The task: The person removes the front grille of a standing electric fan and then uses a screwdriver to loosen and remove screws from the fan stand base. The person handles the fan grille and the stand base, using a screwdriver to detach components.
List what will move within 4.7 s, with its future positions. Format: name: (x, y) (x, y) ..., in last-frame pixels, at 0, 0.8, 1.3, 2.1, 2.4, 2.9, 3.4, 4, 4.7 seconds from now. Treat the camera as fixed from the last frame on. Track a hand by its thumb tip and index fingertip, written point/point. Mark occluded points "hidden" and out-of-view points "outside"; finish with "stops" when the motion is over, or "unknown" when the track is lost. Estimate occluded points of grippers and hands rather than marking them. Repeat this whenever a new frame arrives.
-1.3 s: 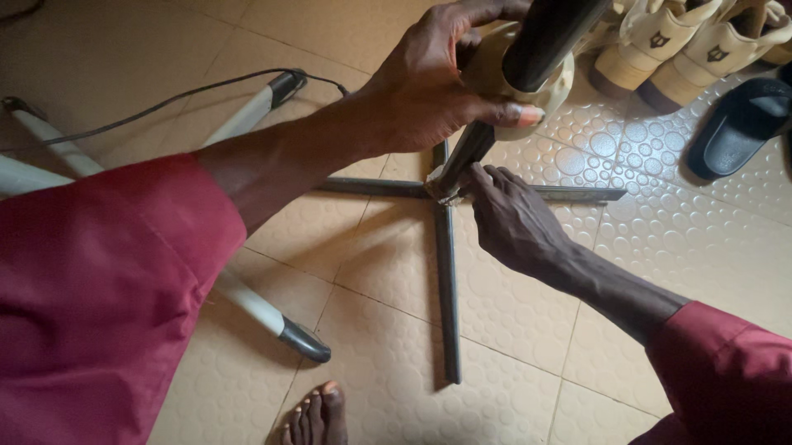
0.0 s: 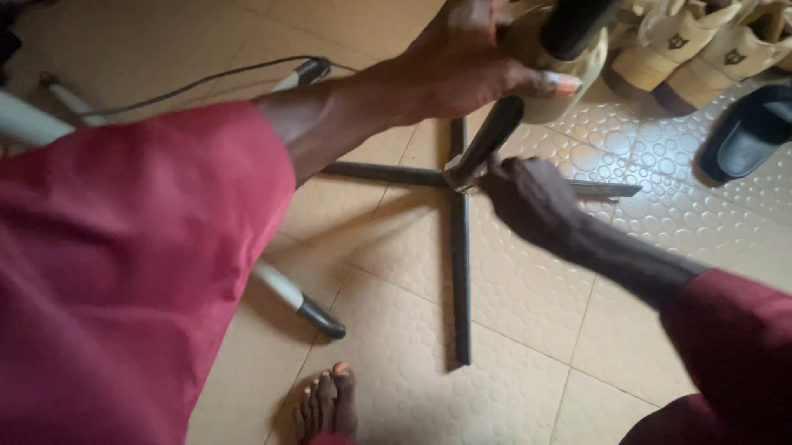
beige plastic fan base cover: (557, 67) (555, 63) (555, 55) (560, 62) (524, 97) (493, 158) (478, 173) (467, 179) (467, 179)
black-handled screwdriver: hidden hidden (494, 175) (501, 175) (605, 133) (551, 127) (523, 140) (479, 226) (181, 239)
left hand: (569, 93)/(561, 12) (574, 85)/(575, 16) (568, 81)/(566, 24) (574, 82)/(565, 32) (536, 116)/(536, 56) (490, 174)/(502, 134) (471, 186)/(480, 157) (387, 172)/(376, 173) (122, 279)/(135, 268)
right hand: (489, 186)/(484, 180) (485, 168)/(486, 162) (494, 169)/(521, 186) (518, 173)/(528, 177) (597, 128)/(596, 160) (532, 161)/(538, 163) (510, 161)/(516, 170) (525, 229)/(491, 255) (225, 226)/(244, 205)

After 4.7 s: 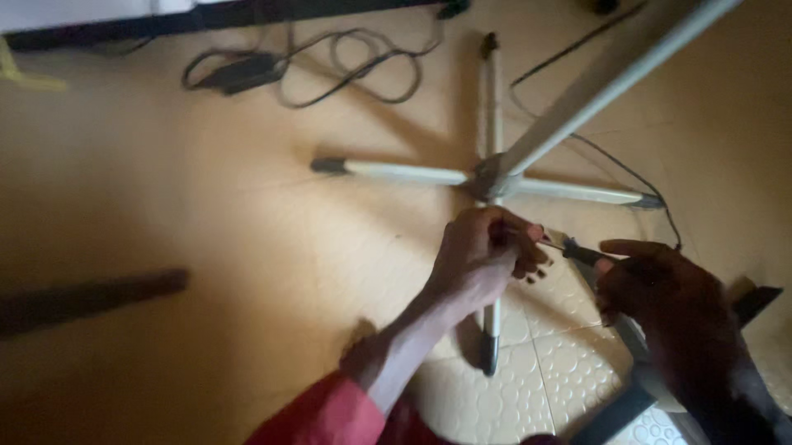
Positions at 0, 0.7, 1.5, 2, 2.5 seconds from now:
black-handled screwdriver: (573, 251) outside hidden hidden hidden
left hand: (530, 236)/(535, 236) outside unknown
right hand: (610, 278)/(605, 265) outside outside unknown

